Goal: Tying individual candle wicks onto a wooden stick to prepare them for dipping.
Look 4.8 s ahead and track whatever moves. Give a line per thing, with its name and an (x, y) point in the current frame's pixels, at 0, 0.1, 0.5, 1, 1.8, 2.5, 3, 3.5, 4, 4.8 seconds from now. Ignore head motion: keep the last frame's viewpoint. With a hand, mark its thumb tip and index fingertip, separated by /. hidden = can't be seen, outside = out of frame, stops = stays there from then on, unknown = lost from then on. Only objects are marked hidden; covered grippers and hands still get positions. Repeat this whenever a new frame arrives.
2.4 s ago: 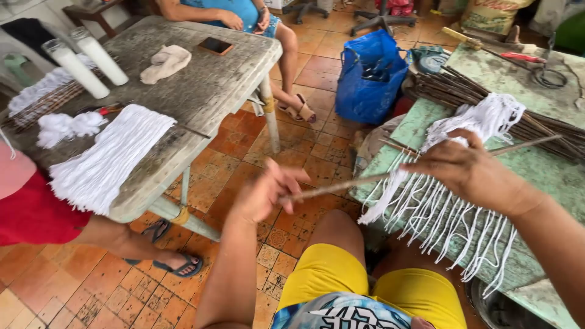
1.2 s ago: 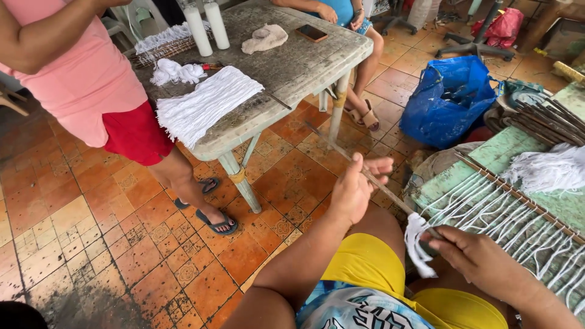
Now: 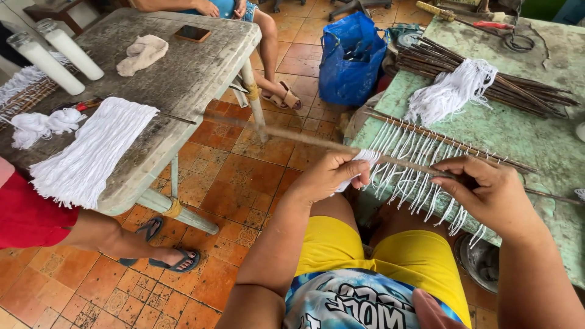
long thin wooden stick: (352, 152) (342, 136) (312, 117) (349, 88) (335, 127) (341, 129) (344, 113) (330, 86) (318, 95) (332, 99)
bunch of white candle wicks: (355, 174) (359, 167) (383, 201) (381, 190) (411, 184) (423, 192) (410, 185) (400, 161) (391, 166) (404, 167)
left hand: (366, 166)/(367, 181) (367, 165)/(379, 170) (399, 175)/(396, 193) (381, 173)/(385, 171) (322, 135)/(320, 130) (257, 109)/(257, 111) (267, 140)/(266, 130) (376, 160)/(377, 149) (370, 134)/(372, 130) (259, 99)/(260, 94)
right hand: (436, 187)/(438, 169) (438, 177)/(439, 163) (395, 159)/(388, 158) (393, 163)/(397, 170) (422, 169)/(428, 174) (434, 176)/(448, 182) (433, 165)/(444, 173) (415, 143)/(433, 152) (404, 141)/(427, 149) (420, 144)/(444, 151)

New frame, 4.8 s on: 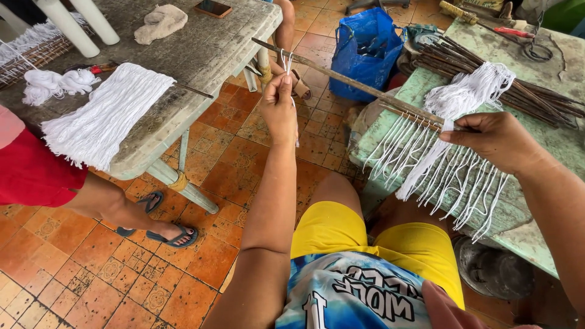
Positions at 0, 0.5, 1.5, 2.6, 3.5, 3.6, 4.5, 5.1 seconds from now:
long thin wooden stick: (361, 87) (360, 81) (344, 88) (350, 81) (342, 88) (341, 88) (351, 90) (333, 76)
bunch of white candle wicks: (425, 162) (426, 157) (414, 155) (412, 155) (413, 162) (414, 155) (409, 150) (395, 153)
left hand: (287, 79)/(289, 75) (320, 166)/(320, 166) (361, 101)/(365, 105) (299, 131)/(301, 123) (348, 100)/(355, 101) (315, 90)/(322, 92) (325, 183)/(327, 186) (403, 132)/(403, 128)
right hand: (444, 140)/(469, 149) (439, 131)/(449, 138) (421, 134)/(435, 141) (427, 128)/(443, 136) (417, 131)/(428, 135) (418, 131)/(429, 136) (420, 127)/(432, 135) (408, 123)/(428, 131)

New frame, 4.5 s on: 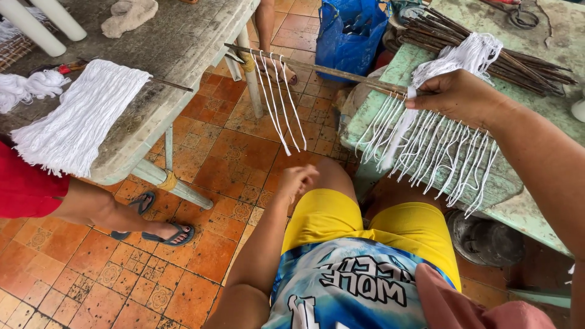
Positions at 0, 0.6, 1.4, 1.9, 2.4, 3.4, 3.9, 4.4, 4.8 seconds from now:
long thin wooden stick: (334, 72) (313, 59) (324, 66) (318, 72) (312, 68) (307, 67) (315, 64) (318, 67) (308, 66)
bunch of white candle wicks: (398, 131) (383, 135) (394, 136) (384, 135) (389, 134) (379, 132) (391, 135) stops
left hand: (316, 170)/(318, 173) (390, 113)/(390, 108) (273, 68)/(275, 71) (290, 126)/(288, 116) (357, 133)/(360, 124) (356, 98)/(358, 99) (278, 72)/(281, 76) (297, 142)/(303, 136) (370, 130)/(366, 117)
right hand: (407, 106)/(420, 113) (395, 103)/(415, 110) (406, 109)/(415, 110) (404, 110)/(411, 111) (391, 111)/(402, 116) (392, 109)/(404, 112) (401, 112)/(421, 115) (403, 110)/(425, 114) (397, 112)/(406, 113)

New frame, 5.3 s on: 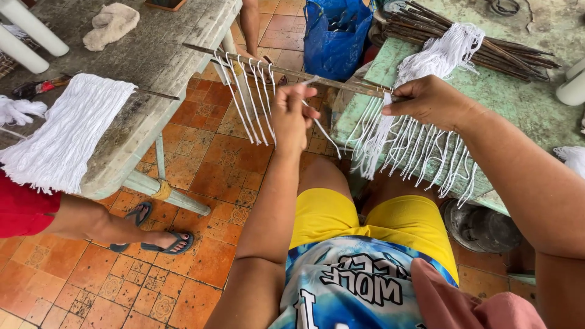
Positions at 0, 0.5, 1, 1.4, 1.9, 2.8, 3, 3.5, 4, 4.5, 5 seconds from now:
long thin wooden stick: (297, 74) (302, 71) (304, 65) (303, 58) (299, 62) (302, 66) (302, 61) (297, 73) (299, 73) (301, 67) (297, 63)
bunch of white candle wicks: (377, 137) (376, 135) (383, 128) (380, 123) (374, 132) (378, 132) (378, 130) (381, 134) (377, 134) (379, 132) (373, 126)
left hand: (296, 87)/(301, 89) (282, 85)/(286, 84) (295, 152)/(305, 156) (387, 117)/(380, 102) (371, 105)/(371, 103) (282, 86)/(285, 89) (294, 111)/(299, 102) (348, 140)/(347, 133) (316, 89)/(321, 90) (300, 108)/(304, 99) (332, 140)/(332, 140)
right hand: (386, 113)/(398, 114) (390, 111)/(397, 111) (387, 106)/(409, 109) (386, 102)/(405, 109) (389, 102)/(399, 105) (390, 109)/(406, 113) (390, 105)/(402, 108) (387, 112)/(396, 113) (390, 111)/(400, 112) (392, 106)/(401, 107) (385, 100)/(391, 99)

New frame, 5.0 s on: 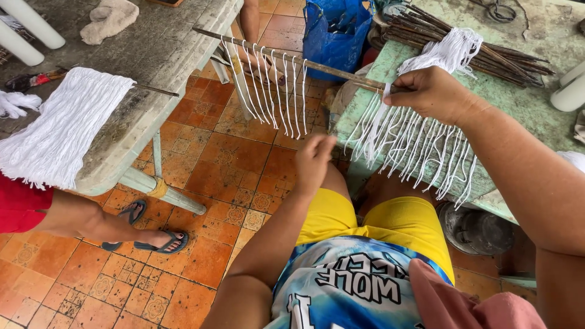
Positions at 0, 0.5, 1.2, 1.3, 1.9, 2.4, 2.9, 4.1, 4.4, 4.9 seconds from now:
long thin wooden stick: (302, 62) (300, 63) (301, 60) (301, 59) (296, 62) (300, 69) (299, 69) (306, 62) (305, 62) (315, 65)
bunch of white candle wicks: (375, 126) (371, 134) (372, 131) (372, 131) (370, 130) (374, 130) (374, 134) (382, 132) (385, 131) (390, 137)
left hand: (333, 140)/(333, 140) (375, 109)/(374, 103) (378, 116)/(376, 115) (379, 115)/(377, 110) (353, 99)/(350, 96) (305, 87)/(308, 88) (309, 99)/(305, 98) (339, 90)/(346, 90) (328, 91)/(334, 89) (339, 168)/(345, 167)
right hand: (387, 101)/(393, 100) (390, 104)/(397, 107) (389, 97)/(396, 103) (384, 99)/(394, 104) (382, 104)/(394, 106) (386, 107)/(396, 109) (385, 110)/(396, 111) (392, 108)/(411, 111) (395, 109)/(411, 111) (406, 100)/(408, 105)

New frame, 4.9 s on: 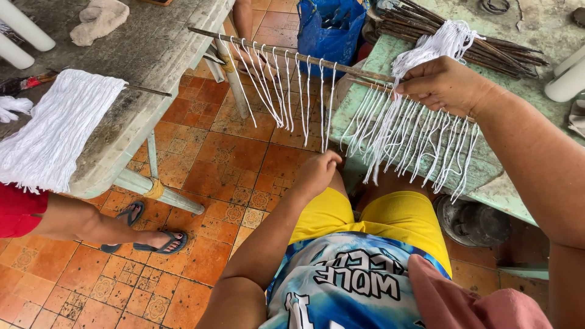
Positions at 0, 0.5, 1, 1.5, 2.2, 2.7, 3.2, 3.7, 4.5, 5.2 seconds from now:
long thin wooden stick: (306, 59) (293, 53) (296, 64) (298, 52) (288, 55) (291, 60) (294, 49) (287, 47) (294, 58) (394, 21)
bunch of white candle wicks: (383, 131) (386, 130) (382, 126) (376, 119) (369, 125) (377, 120) (376, 117) (377, 127) hidden hidden
left hand: (333, 163)/(340, 162) (388, 109)/(385, 96) (331, 92)/(332, 92) (345, 164)/(350, 160) (378, 109)/(377, 103) (337, 95)/(336, 96) (343, 158)/(347, 154) (385, 110)/(377, 96) (369, 110)/(368, 105) (355, 190)/(358, 186)
right hand: (399, 92)/(401, 98) (387, 98)/(407, 104) (391, 103)/(408, 105) (392, 93)/(409, 98) (379, 99)/(398, 102) (383, 102)/(401, 105) (394, 92)/(401, 96) (386, 97)/(402, 100) (397, 88)/(397, 88) (549, 37)/(551, 39)

